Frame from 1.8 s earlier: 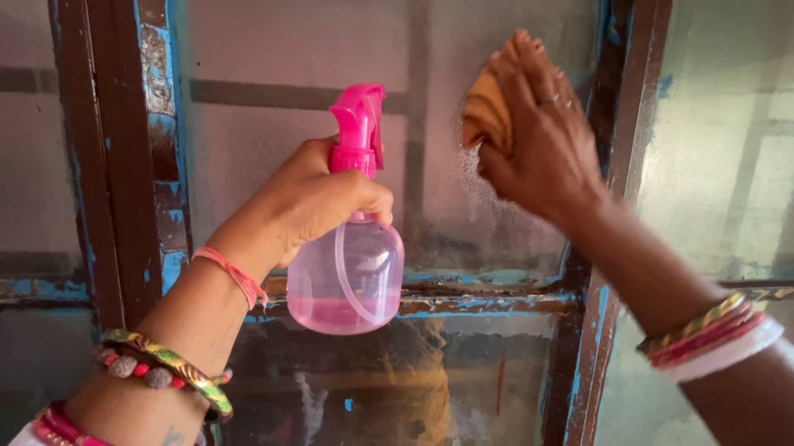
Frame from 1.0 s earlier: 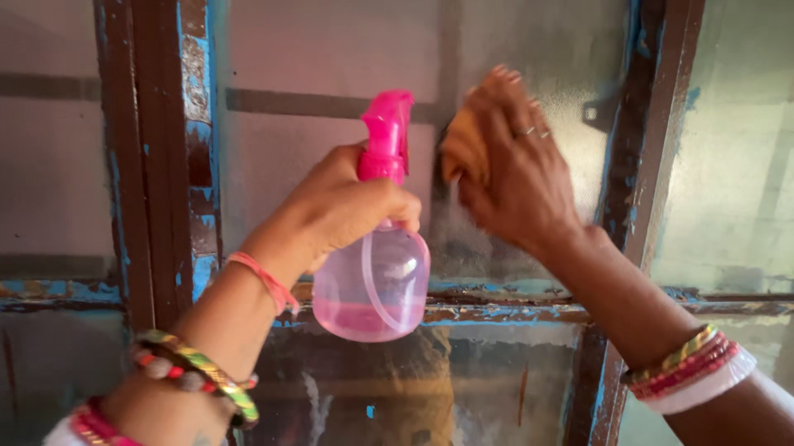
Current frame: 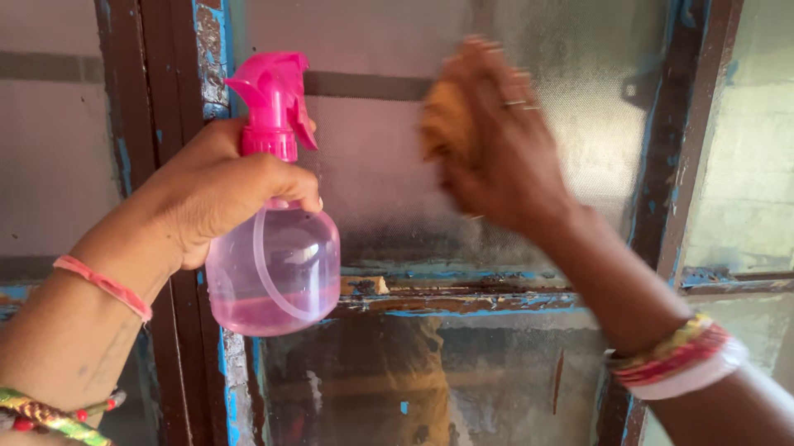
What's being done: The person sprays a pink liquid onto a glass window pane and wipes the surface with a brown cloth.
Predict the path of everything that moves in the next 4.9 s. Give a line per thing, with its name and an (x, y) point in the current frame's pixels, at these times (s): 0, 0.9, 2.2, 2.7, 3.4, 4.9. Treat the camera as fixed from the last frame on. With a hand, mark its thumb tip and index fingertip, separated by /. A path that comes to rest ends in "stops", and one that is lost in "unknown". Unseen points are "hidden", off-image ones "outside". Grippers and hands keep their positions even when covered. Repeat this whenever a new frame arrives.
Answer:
pink spray bottle: (273, 217) (256, 237) (173, 322) (188, 346) (211, 358) (453, 376)
brown cloth: (462, 114) (369, 182) (330, 151) (337, 284) (329, 279) (543, 264)
left hand: (311, 195)/(319, 157) (295, 213)/(300, 175) (224, 287)/(207, 290) (239, 313)/(223, 303) (275, 319)/(256, 315) (503, 339)/(477, 319)
right hand: (450, 163)/(466, 55) (360, 237)/(333, 150) (333, 202)/(287, 123) (356, 331)/(274, 282) (328, 331)/(274, 292) (554, 320)/(493, 278)

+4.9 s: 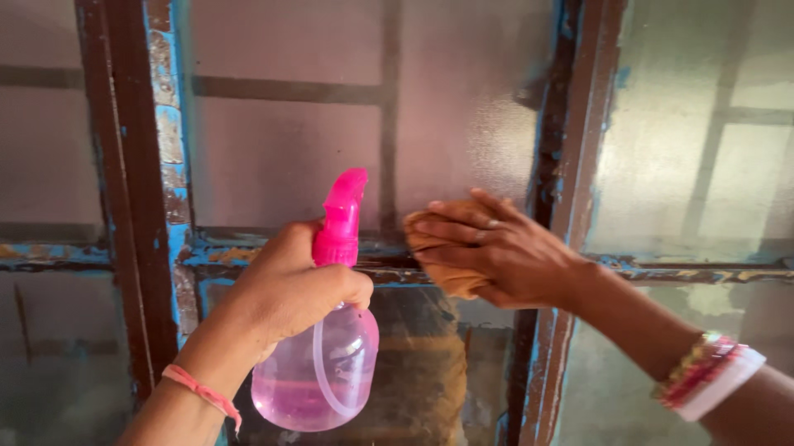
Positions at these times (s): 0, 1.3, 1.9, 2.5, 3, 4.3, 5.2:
pink spray bottle: (323, 317) (266, 298) (148, 267) (224, 290) (289, 293) (159, 280) (276, 230)
brown cloth: (459, 245) (445, 236) (251, 227) (341, 241) (484, 246) (255, 222) (478, 161)
left hand: (367, 291)/(352, 276) (302, 279)/(285, 266) (191, 254)/(185, 247) (266, 270)/(251, 261) (332, 270)/(313, 258) (201, 265)/(194, 256) (307, 216)/(292, 214)
right hand: (470, 295)/(411, 255) (437, 283)/(401, 234) (223, 265)/(207, 227) (349, 280)/(302, 251) (487, 300)/(436, 250) (233, 270)/(207, 234) (471, 204)/(459, 133)

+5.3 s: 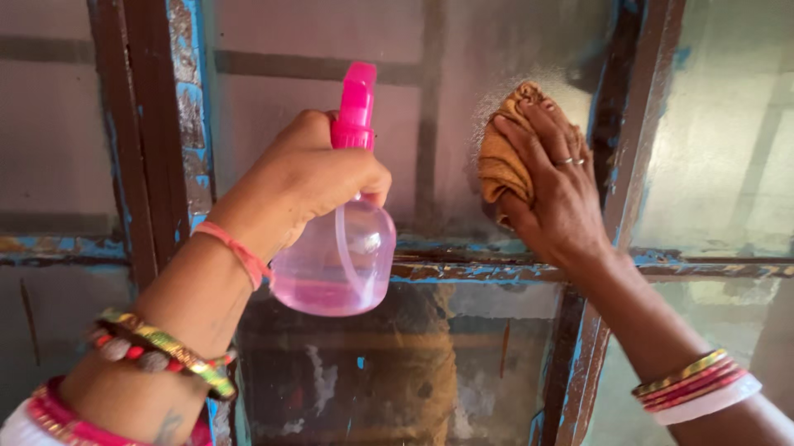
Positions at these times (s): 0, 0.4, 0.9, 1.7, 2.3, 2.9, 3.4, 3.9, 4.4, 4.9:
pink spray bottle: (340, 208) (269, 203) (213, 137) (210, 144) (208, 165) (256, 230) (219, 249) (222, 274) (190, 275) (239, 276)
brown cloth: (526, 152) (438, 113) (380, 106) (375, 95) (330, 219) (365, 192) (316, 243) (359, 237) (299, 240) (452, 243)
left hand: (373, 190)/(353, 189) (311, 189)/(297, 178) (253, 129)/(230, 115) (248, 131)/(254, 95) (246, 150)/(240, 126) (295, 209)/(282, 192) (260, 233)/(241, 226) (263, 254)/(248, 236) (235, 255)/(217, 245) (281, 258)/(266, 238)
right hand: (509, 197)/(506, 117) (414, 162)/(417, 81) (377, 154)/(355, 74) (367, 158)/(338, 81) (325, 262)/(284, 210) (376, 239)/(328, 181) (260, 290)/(255, 243) (355, 288)/(307, 231) (259, 288)/(238, 237) (439, 300)/(399, 236)

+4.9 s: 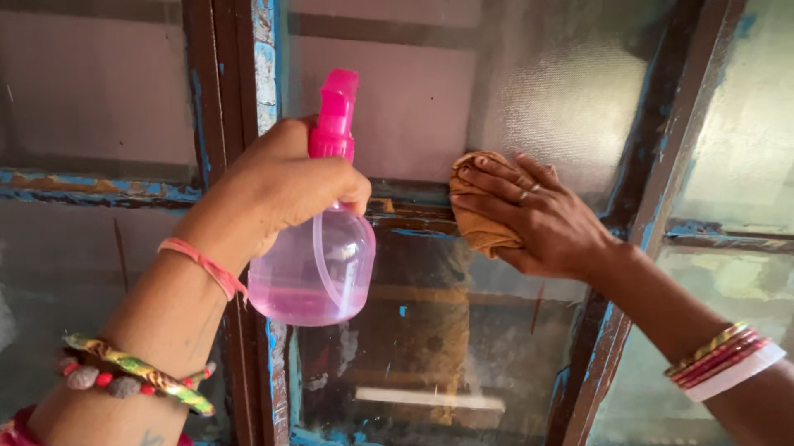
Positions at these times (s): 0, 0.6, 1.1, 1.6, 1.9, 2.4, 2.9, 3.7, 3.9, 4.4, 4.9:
pink spray bottle: (319, 217) (417, 232) (401, 219) (380, 209) (351, 191) (343, 179) (345, 177) (339, 180) stops
brown cloth: (499, 202) (508, 196) (521, 177) (543, 164) (541, 148) (441, 161) (541, 131) (436, 169) (441, 140) (432, 154) (419, 157)
left hand: (355, 203)/(341, 185) (455, 213)/(439, 186) (440, 205)/(427, 179) (412, 190)/(398, 169) (385, 171)/(373, 153) (375, 161)/(364, 143) (375, 158)/(368, 144) (370, 159)/(361, 146) (365, 159)/(358, 147) (367, 159)/(359, 145) (365, 161)/(357, 153)
right hand: (483, 255)/(449, 194) (489, 244)/(482, 177) (493, 218)/(492, 157) (512, 219)/(522, 145) (518, 182)/(539, 109) (435, 207)/(408, 155) (497, 156)/(553, 89) (432, 204)/(411, 151) (449, 191)/(411, 135) (443, 209)/(400, 157) (412, 197)/(386, 147)

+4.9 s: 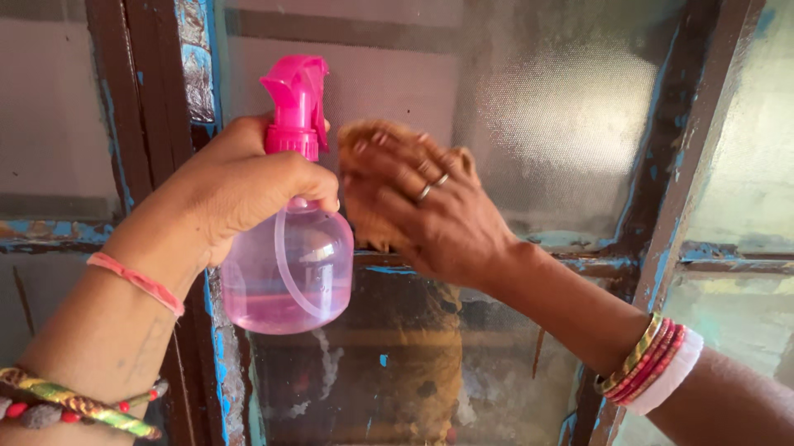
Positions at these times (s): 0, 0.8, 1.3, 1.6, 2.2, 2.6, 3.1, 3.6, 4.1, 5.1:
pink spray bottle: (289, 216) (291, 224) (299, 218) (363, 237) (419, 197) (408, 195) (411, 194) (413, 207) (408, 206) (408, 201)
brown cloth: (395, 183) (407, 188) (454, 128) (493, 142) (553, 205) (605, 53) (530, 162) (513, 206) (549, 71) (507, 200)
left hand: (326, 192)/(316, 182) (326, 194)/(327, 166) (338, 197)/(340, 156) (409, 221)/(409, 159) (459, 178)/(445, 151) (443, 172)/(437, 144) (448, 175)/(439, 146) (456, 172)/(449, 141) (452, 179)/(445, 145) (448, 175)/(447, 136)
right hand: (387, 229)/(353, 173) (419, 233)/(367, 177) (446, 182)/(441, 113) (479, 199)/(474, 117) (532, 249)/(547, 170) (570, 114)/(605, 14) (513, 226)/(492, 150) (504, 248)/(486, 176) (515, 127)/(537, 38) (507, 257)/(469, 193)

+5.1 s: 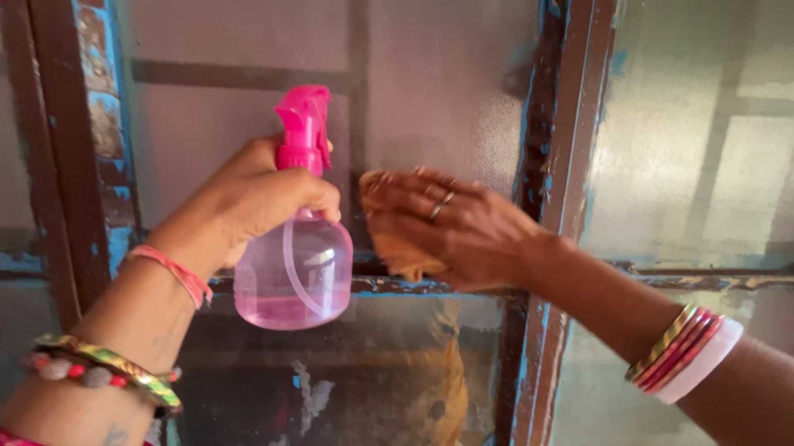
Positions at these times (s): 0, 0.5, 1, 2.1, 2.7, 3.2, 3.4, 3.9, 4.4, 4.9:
pink spray bottle: (295, 225) (296, 228) (298, 233) (154, 197) (133, 202) (124, 205) (129, 206) (120, 208) stops
brown cloth: (409, 223) (485, 116) (461, 193) (388, 98) (239, 119) (404, 98) (378, 107) (209, 118) (374, 119) (241, 134)
left hand: (329, 201)/(337, 167) (330, 211)/(324, 193) (335, 214)/(330, 188) (188, 184)/(197, 144) (163, 187)/(166, 159) (153, 186)/(173, 146) (154, 185)/(175, 141) (152, 187)/(150, 177) (148, 191)/(169, 150) (151, 187)/(163, 160)
right hand: (416, 277)/(370, 218) (467, 155)/(494, 63) (448, 230)/(441, 157) (372, 140)/(383, 55) (239, 170)/(209, 86) (392, 147)/(398, 56) (363, 147)/(385, 57) (212, 170)/(179, 79) (362, 165)/(367, 73) (241, 196)/(204, 106)

